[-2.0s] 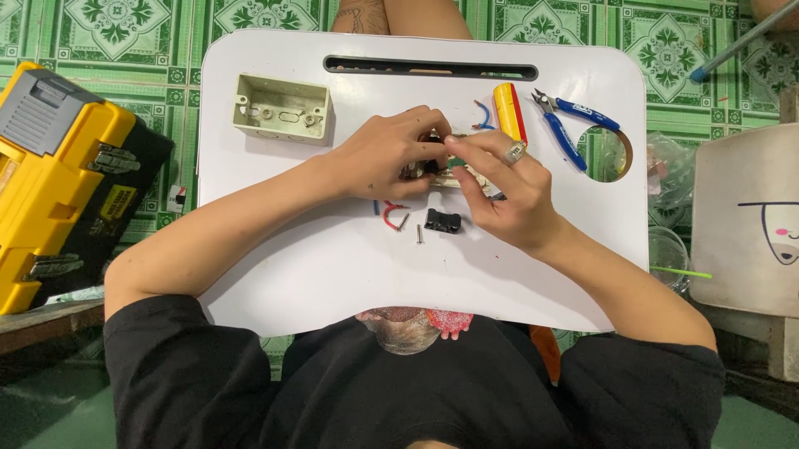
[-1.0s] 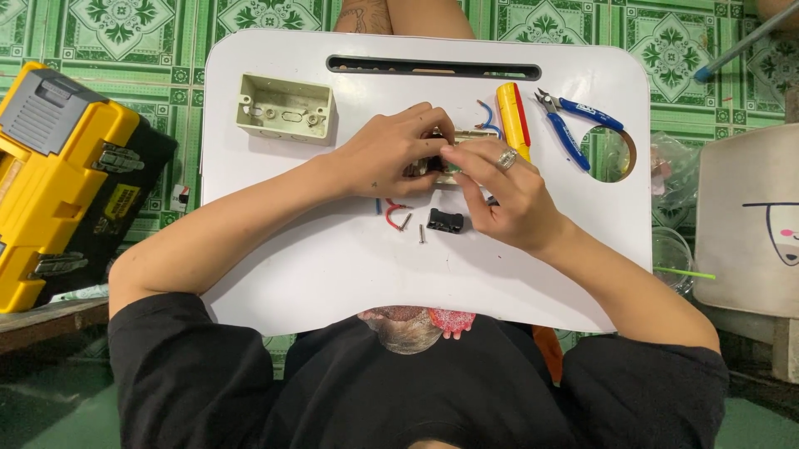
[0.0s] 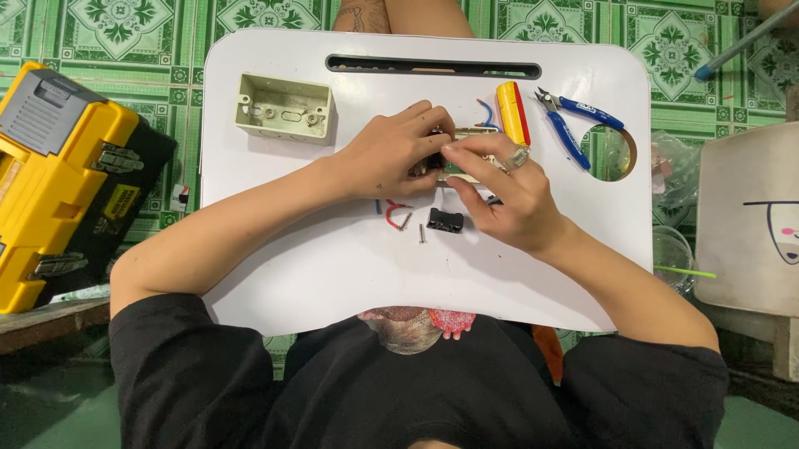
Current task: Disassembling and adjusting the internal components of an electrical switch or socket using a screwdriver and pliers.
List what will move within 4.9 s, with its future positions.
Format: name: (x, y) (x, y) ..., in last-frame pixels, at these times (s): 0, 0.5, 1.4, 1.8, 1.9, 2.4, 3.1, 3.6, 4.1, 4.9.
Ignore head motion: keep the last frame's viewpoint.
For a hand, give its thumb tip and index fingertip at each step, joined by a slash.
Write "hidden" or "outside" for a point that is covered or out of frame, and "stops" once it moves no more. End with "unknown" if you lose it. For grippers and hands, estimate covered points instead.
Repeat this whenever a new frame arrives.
beige socket faceplate: (457, 160) (456, 154) (457, 156) (461, 154) (460, 156) (472, 167) (464, 159) stops
small green-handled screwdriver: (453, 166) (454, 163) (455, 158) (455, 161) (458, 162) (475, 155) (483, 152) (477, 154) (461, 161) (458, 162)
right hand: (451, 173)/(443, 149) (451, 169)/(439, 154) (463, 162)/(449, 142) (465, 165)/(447, 145) (467, 164)/(448, 144) (467, 160)/(466, 135) (482, 150)/(483, 121) (475, 155)/(474, 125) (461, 165)/(448, 140) (460, 165)/(444, 145)

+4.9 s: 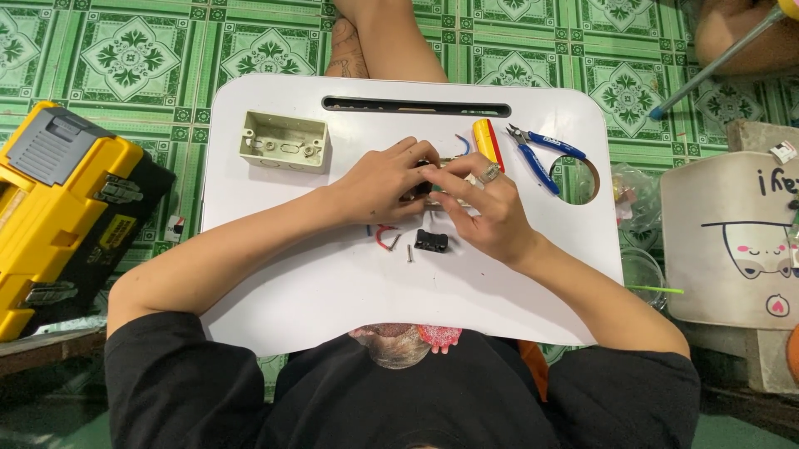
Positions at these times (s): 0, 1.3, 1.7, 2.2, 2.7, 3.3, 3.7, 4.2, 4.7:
small green-handled screwdriver: (436, 187) (442, 185) (441, 186) (440, 190) (449, 182) (448, 194) (462, 193) (470, 187) (468, 189)
left hand: (422, 197)/(430, 176) (423, 197)/(424, 182) (419, 198)/(424, 185) (418, 197)/(426, 184) (418, 198)/(424, 187) (417, 197)/(419, 189) (419, 190)/(421, 186) (414, 185)/(423, 177) (424, 190)/(416, 182)
right hand: (438, 190)/(423, 171) (440, 190)/(429, 160) (443, 187)/(428, 164) (443, 189)/(428, 178) (458, 177)/(439, 160) (468, 200)/(455, 194) (480, 196)/(463, 184) stops

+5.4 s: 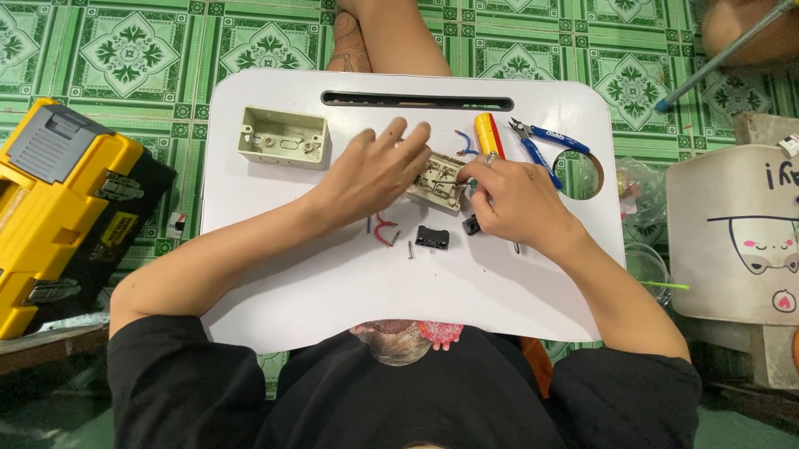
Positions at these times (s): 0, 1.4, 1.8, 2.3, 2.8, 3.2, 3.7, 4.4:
small green-handled screwdriver: (468, 185) (471, 185) (473, 184) (475, 178) (478, 164) (466, 180) (470, 186) (472, 213)
black socket module: hidden (412, 172) (411, 163) (407, 165) (414, 159) (428, 178) (432, 184) (378, 144)
left hand: (410, 159)/(411, 144) (405, 185)/(423, 155) (402, 181)/(415, 143) (421, 183)/(421, 158) (415, 168)/(427, 148) (422, 186)/(444, 159) (428, 186)/(443, 172) (381, 148)/(381, 128)
right hand: (483, 187)/(466, 180) (469, 184)/(467, 183) (469, 184)/(465, 181) (460, 181)/(455, 174) (468, 166)/(465, 158) (445, 187)/(448, 176) (451, 194)/(458, 183) (479, 238)/(474, 212)

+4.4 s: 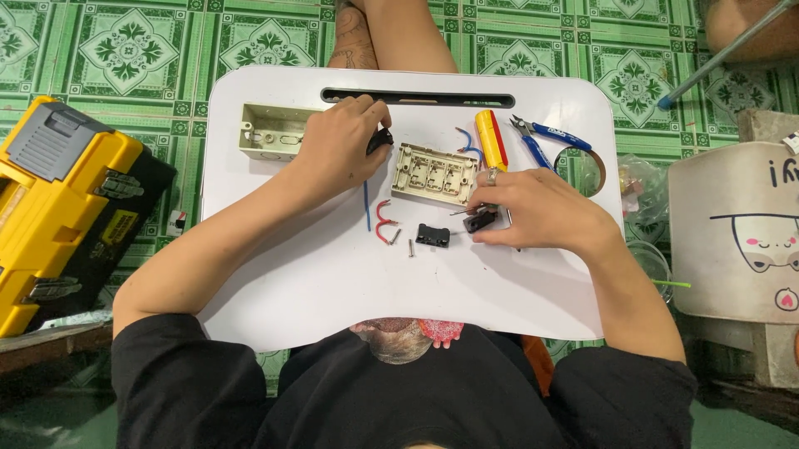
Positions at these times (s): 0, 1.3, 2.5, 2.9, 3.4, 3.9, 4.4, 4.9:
beige socket faceplate: (436, 175) (441, 186) (447, 193) (445, 198) (445, 176) (425, 159) (435, 175) (434, 175)
small green-handled screwdriver: (474, 210) (487, 220) (494, 210) (492, 212) (509, 200) (525, 193) (482, 237) (504, 196)
black socket module: (479, 220) (447, 191) (442, 184) (439, 187) (456, 175) (467, 161) (439, 184) (439, 182)
left hand: (382, 144)/(382, 124) (426, 213)/(453, 138) (431, 203)/(458, 139) (431, 203)/(459, 142) (433, 178)/(445, 126) (413, 142)/(417, 114) (431, 186)/(442, 165) (430, 168)/(429, 170)
right hand: (481, 235)/(476, 209) (459, 185)/(449, 194) (456, 185)/(454, 170) (454, 188)/(453, 174) (466, 173)/(463, 166) (479, 167)/(475, 163) (458, 199)/(448, 204) (494, 201)/(496, 182)

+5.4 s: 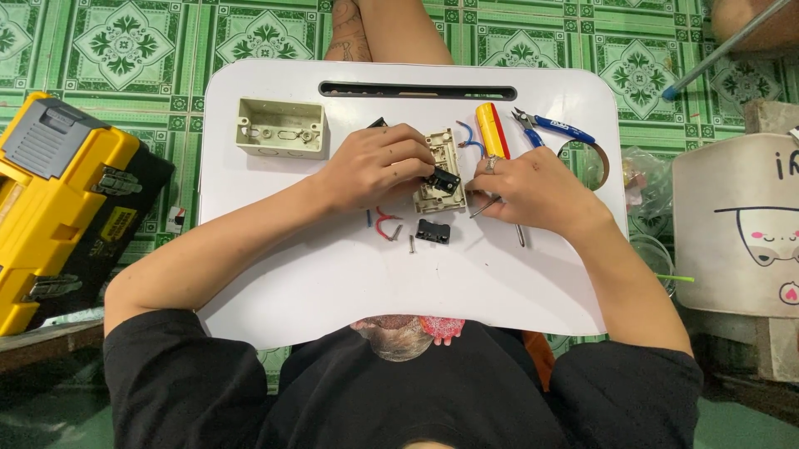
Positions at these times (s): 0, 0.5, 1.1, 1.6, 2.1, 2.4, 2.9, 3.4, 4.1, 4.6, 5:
beige socket faceplate: (437, 172) (437, 172) (437, 172) (437, 172) (437, 172) (437, 172) (435, 171) (435, 157) (436, 154) (442, 147) (448, 148)
small green-handled screwdriver: (487, 205) (514, 206) (491, 207) (513, 205) (511, 212) (494, 229) (512, 192) (512, 189) (522, 184) (517, 187) (514, 187)
black socket module: (443, 181) (446, 179) (446, 176) (447, 178) (446, 178) (446, 180) (460, 161) (454, 168) (462, 162) (456, 165) (453, 165)
small brass terminal: (474, 188) (463, 190) (460, 185) (458, 180) hidden hidden hidden hidden hidden hidden hidden
left hand: (429, 167)/(430, 168) (426, 174)/(429, 173) (427, 171)/(432, 175) (430, 178)/(433, 179) (429, 181)/(431, 178) (437, 182)/(439, 180) (428, 173)/(433, 125) (434, 162)/(438, 120) (423, 141)/(427, 102) (429, 148)/(440, 129) (442, 177)/(452, 140)
right hand: (481, 200)/(481, 189) (476, 192)/(470, 193) (465, 183)/(459, 186) (469, 183)/(467, 186) (466, 185)/(462, 186) (464, 184)/(456, 182) (470, 163)/(464, 156) (464, 173)/(463, 157) (472, 167)/(477, 150) (467, 169)/(470, 150) (462, 170)/(467, 150)

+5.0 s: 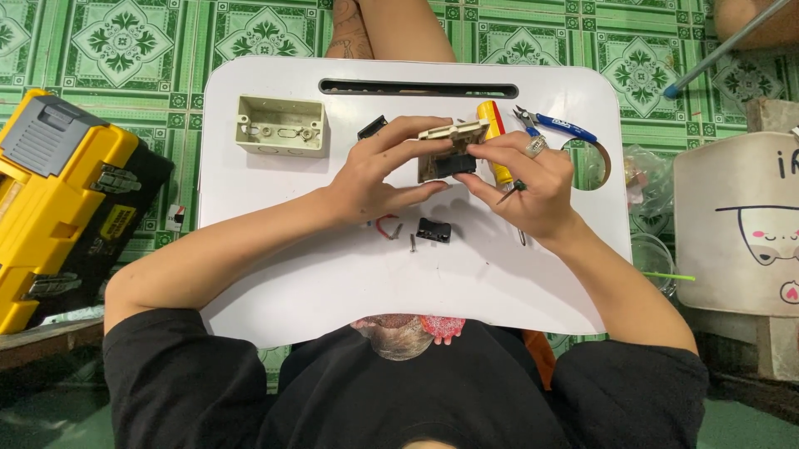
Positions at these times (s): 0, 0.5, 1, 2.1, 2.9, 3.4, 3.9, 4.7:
beige socket faceplate: (449, 147) (449, 150) (447, 159) (439, 168) (441, 170) (428, 152) (439, 173) (441, 181)
small green-handled screwdriver: (516, 187) (512, 187) (509, 194) (504, 206) (502, 206) (507, 183) (498, 182) (484, 163)
black socket module: (454, 165) (453, 162) (449, 163) (448, 169) (444, 172) (427, 140) (426, 164) (425, 163)
left hand: (443, 176)/(453, 140) (440, 172)/(450, 151) (437, 166)/(451, 149) (438, 172)/(447, 155) (436, 174)/(449, 155) (423, 139)/(424, 96) (426, 173)/(444, 118) (426, 169)/(438, 137)
right hand: (463, 169)/(468, 150) (462, 168)/(469, 155) (462, 167)/(466, 157) (460, 177)/(459, 166) (455, 178)/(460, 169) (452, 172)/(484, 138) (462, 170)/(475, 139) (477, 164)/(461, 156)

